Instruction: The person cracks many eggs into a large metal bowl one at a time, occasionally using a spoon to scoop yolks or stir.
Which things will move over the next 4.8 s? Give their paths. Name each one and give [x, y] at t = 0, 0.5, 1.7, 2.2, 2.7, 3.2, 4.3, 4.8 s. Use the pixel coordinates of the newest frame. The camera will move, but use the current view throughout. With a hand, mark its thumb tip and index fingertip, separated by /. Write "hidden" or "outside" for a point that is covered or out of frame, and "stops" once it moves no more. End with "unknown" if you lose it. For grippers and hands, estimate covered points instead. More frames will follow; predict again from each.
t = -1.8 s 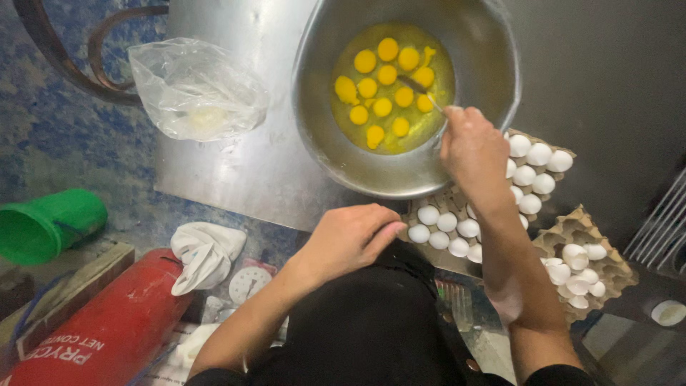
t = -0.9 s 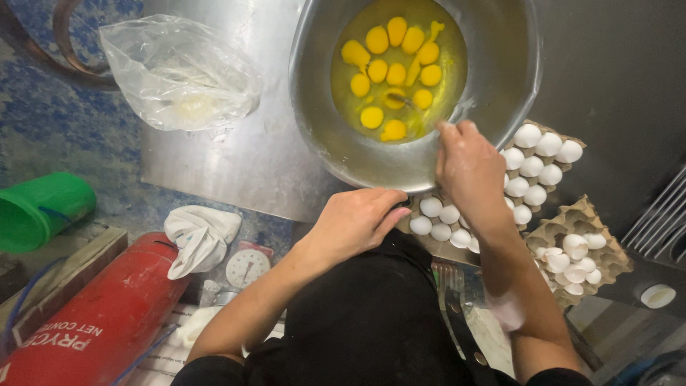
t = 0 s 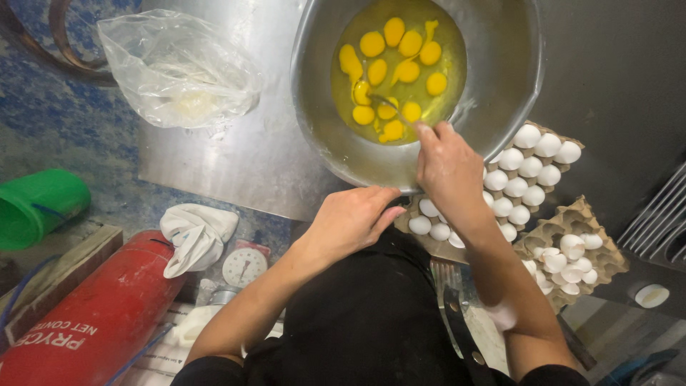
metal spoon: [394, 108] [434, 93] [418, 115] [447, 78] [409, 112] [408, 108] [411, 103] [431, 78]
left hand: [402, 213]/[398, 195] [402, 213]/[396, 193] [399, 212]/[393, 192] [397, 213]/[391, 192] [398, 213]/[392, 192] [396, 216]/[391, 193] [411, 244]/[402, 226] [401, 245]/[393, 227]
right hand: [424, 147]/[419, 128] [456, 129]/[453, 109] [440, 149]/[434, 127] [470, 128]/[467, 100] [432, 156]/[428, 127] [425, 153]/[422, 125] [434, 133]/[431, 116] [449, 114]/[448, 100]

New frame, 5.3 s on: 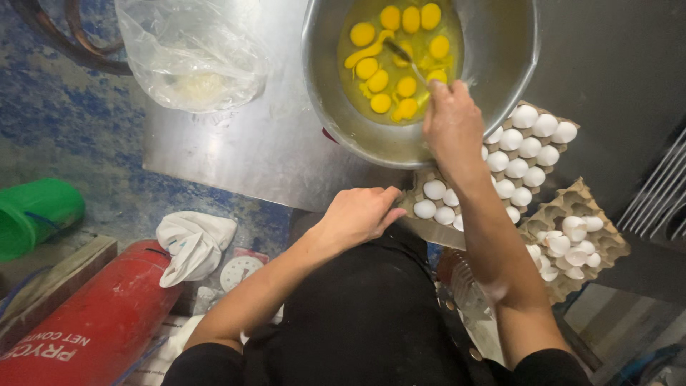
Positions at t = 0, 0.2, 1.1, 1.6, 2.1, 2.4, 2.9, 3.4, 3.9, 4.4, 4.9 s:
metal spoon: [411, 63] [445, 57] [435, 77] [450, 78] [450, 87] [416, 97] [391, 99] outside outside outside outside
white egg: [434, 190] [434, 190] [434, 190] [412, 181] [367, 134] [354, 74] [361, 74] [366, 69] [369, 71] [381, 73] [367, 50]
left hand: [404, 214]/[396, 197] [403, 215]/[393, 200] [416, 191]/[424, 172] [411, 195]/[420, 167] [358, 154]/[361, 120] [342, 81]/[346, 55] [356, 84]/[359, 58] [366, 78]/[373, 65] [371, 76]/[376, 69] [375, 70]/[383, 71] [374, 69]/[355, 42]
right hand: [431, 100]/[430, 86] [461, 93]/[460, 79] [452, 131]/[453, 115] [462, 126]/[452, 127] [443, 142]/[444, 131] [425, 147]/[422, 141] [395, 151]/[396, 142] [375, 79]/[406, 77] [376, 76]/[403, 69] [394, 80]/[418, 76] [416, 84]/[445, 86]

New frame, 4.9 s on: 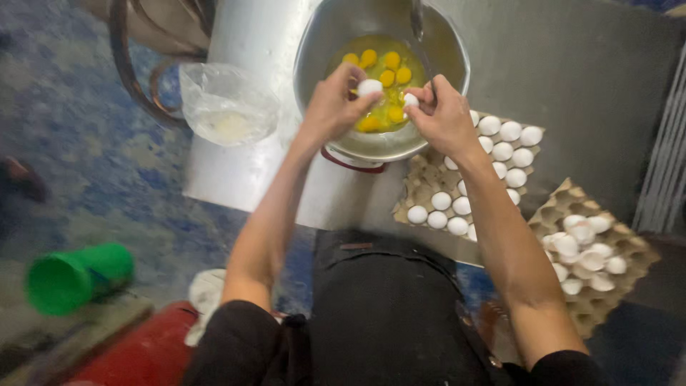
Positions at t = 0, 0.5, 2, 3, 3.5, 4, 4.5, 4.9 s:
metal spoon: [421, 45] hidden [393, 128] [386, 62] [402, 53] [430, 77] [593, 202] [675, 242]
white egg: [371, 90] [511, 195] hidden hidden hidden hidden hidden hidden
white egg: [441, 200] [441, 200] [370, 112] [375, 112] [383, 97] [402, 109] [542, 225] [635, 256]
left hand: [377, 99]/[362, 86] [484, 185]/[480, 179] [366, 119]/[367, 103] [374, 113]/[375, 109] [379, 96]/[386, 87] [411, 110]/[391, 99] [450, 221]/[462, 193] [426, 229]/[432, 209]
right hand: [408, 105]/[428, 103] [499, 199]/[513, 183] [403, 157]/[401, 157] [376, 113]/[392, 108] [390, 98]/[408, 94] [409, 126]/[421, 110] [530, 221]/[548, 212] [629, 252]/[660, 257]

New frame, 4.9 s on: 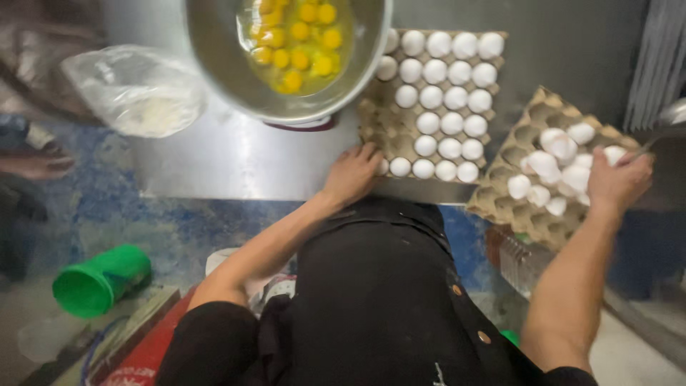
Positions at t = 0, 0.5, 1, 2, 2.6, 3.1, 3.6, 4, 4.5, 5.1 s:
metal spoon: [656, 133] [406, 85] [372, 57] outside outside outside [575, 144] [642, 210] [362, 76] [281, 61]
white egg: [614, 157] [599, 155] stops
white egg: [381, 166] [313, 106] [255, 47] [251, 43] [271, 47] [280, 39] [527, 164] [531, 184] [536, 212] [536, 212]
white egg: [406, 95] [406, 95] [406, 95] [406, 95] [406, 95] [406, 95] [406, 95] [399, 96] [327, 64] [285, 63]
left hand: [377, 179]/[379, 156] [327, 113]/[319, 82] [263, 52]/[267, 32] [273, 40]/[284, 33] [275, 39]/[294, 39] [308, 42]/[283, 37] [413, 107]/[409, 81] [392, 110]/[406, 86] [317, 76]/[309, 44] [263, 73]/[254, 48]
right hand: [606, 155]/[640, 153] [411, 127]/[414, 132] [297, 96]/[297, 92] [275, 49]/[295, 37] [298, 41]/[315, 33] [308, 62]/[321, 43] [507, 168]/[531, 160] [584, 207]/[596, 212] [380, 126]/[381, 123] [293, 99]/[299, 106]

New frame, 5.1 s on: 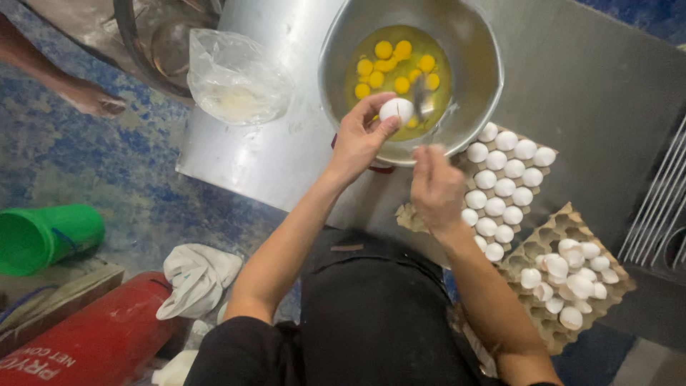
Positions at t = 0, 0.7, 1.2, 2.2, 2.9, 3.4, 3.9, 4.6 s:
metal spoon: [423, 118] [448, 64] [445, 64] [526, 137] [619, 299] [551, 188] [471, 144] [419, 65]
white egg: [397, 112] [410, 112] [412, 114] [465, 154] [561, 298] hidden hidden hidden
white egg: hidden hidden hidden hidden hidden [473, 158] [389, 101] [394, 109]
left hand: [396, 119]/[394, 96] [416, 115]/[415, 96] [415, 116]/[425, 106] [473, 162]/[448, 150] [464, 160]/[484, 145] [468, 169]/[469, 133] [378, 100]/[383, 85] [393, 111]/[395, 94]
right hand: [421, 151]/[420, 157] [419, 121]/[444, 117] [422, 120]/[444, 116] [466, 183]/[490, 175] [552, 292]/[579, 305] [512, 217]/[528, 212] [436, 165]/[434, 162] [397, 117]/[408, 104]

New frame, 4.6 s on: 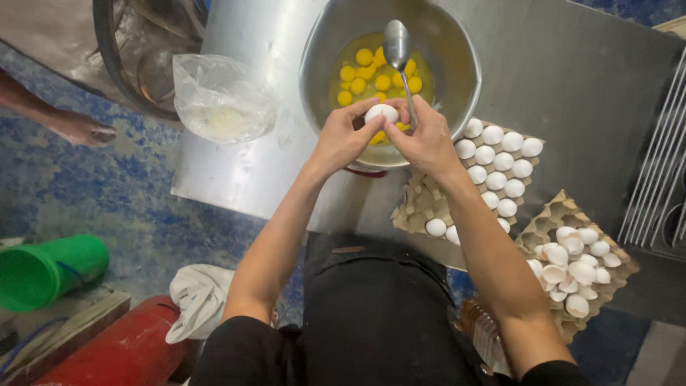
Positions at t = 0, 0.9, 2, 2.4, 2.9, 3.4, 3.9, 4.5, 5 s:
metal spoon: [402, 71] [413, 71] [643, 274] [547, 185] [470, 153] [483, 135] [428, 81] [426, 62] [421, 68]
white egg: [382, 116] [415, 107] [596, 284] hidden hidden hidden hidden hidden hidden
white egg: [435, 227] [435, 227] [440, 203] [443, 191] [386, 116] [390, 119] [395, 126] [404, 111] [407, 119]
left hand: [381, 117]/[382, 100] [385, 114]/[385, 95] [446, 241]/[451, 232] [450, 208]/[447, 175] [378, 115]/[383, 101] [383, 120]/[389, 103] [387, 125]/[395, 108] [403, 112]/[420, 107] [406, 119]/[411, 110]
right hand: [385, 123]/[395, 110] [417, 118]/[420, 94] [580, 276]/[616, 284] [518, 225]/[516, 225] [438, 175]/[432, 176] [457, 167]/[448, 170] [408, 128]/[426, 128] [410, 119]/[431, 114] [409, 123]/[425, 120]

